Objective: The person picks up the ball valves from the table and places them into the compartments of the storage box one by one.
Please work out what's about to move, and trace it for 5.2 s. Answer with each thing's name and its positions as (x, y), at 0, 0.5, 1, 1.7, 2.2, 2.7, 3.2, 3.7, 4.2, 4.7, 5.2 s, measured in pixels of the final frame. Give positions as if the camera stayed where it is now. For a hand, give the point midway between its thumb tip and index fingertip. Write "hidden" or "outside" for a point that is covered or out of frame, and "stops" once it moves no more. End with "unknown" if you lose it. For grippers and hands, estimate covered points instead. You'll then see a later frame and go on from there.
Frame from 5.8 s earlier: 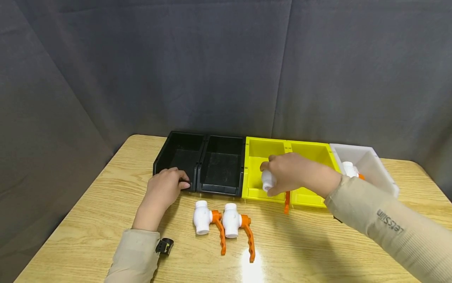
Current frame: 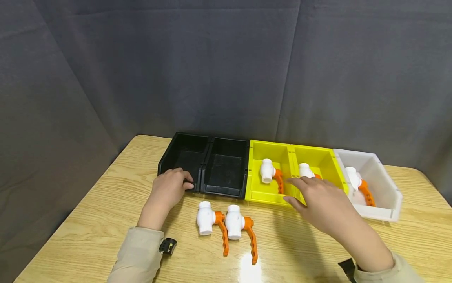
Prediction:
left hand: (196, 182) (195, 182) (196, 181) (196, 181) (196, 181) (196, 181) (196, 181) (196, 181) (196, 182) (196, 178) (205, 180)
right hand: (284, 188) (300, 187) (321, 186) (340, 181) (347, 182) (345, 188) (348, 196) (350, 202) stops

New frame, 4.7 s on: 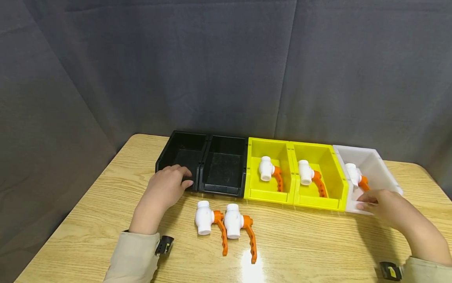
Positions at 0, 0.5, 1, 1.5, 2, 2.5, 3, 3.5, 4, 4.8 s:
left hand: (195, 178) (203, 179) (217, 186) (232, 197) (243, 211) (242, 221) (241, 223) (240, 223) (244, 217) (238, 213)

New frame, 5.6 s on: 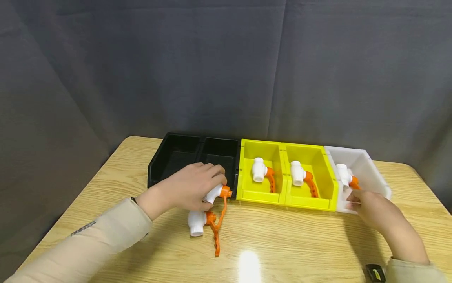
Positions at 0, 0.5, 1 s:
white ball valve with orange handle: (215, 191) (212, 171) (212, 162)
left hand: (220, 191) (216, 173) (217, 164)

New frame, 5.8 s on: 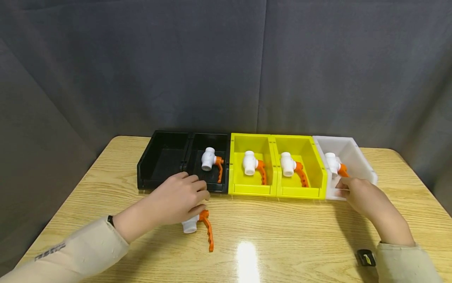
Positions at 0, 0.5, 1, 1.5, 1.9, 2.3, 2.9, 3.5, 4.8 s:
white ball valve with orange handle: (193, 219) (193, 219) (193, 219) (193, 219) (193, 217) (192, 219) (188, 220) (179, 217) (162, 192)
left hand: (208, 200) (206, 209) (206, 214) (206, 215) (205, 216) (204, 218) (198, 219) (189, 213) (174, 188)

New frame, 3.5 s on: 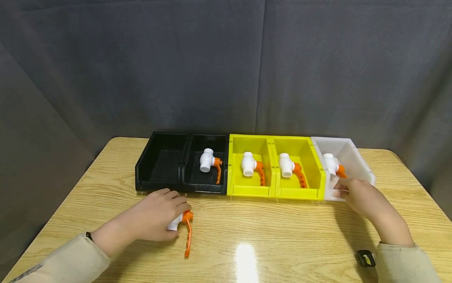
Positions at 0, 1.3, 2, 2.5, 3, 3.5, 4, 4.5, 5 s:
white ball valve with orange handle: (177, 219) (160, 193) (158, 175) (157, 163) (160, 154) (162, 148) (165, 149) (170, 154) (172, 156)
left hand: (187, 215) (173, 189) (171, 174) (169, 166) (170, 158) (172, 151) (173, 153) (177, 156) (178, 159)

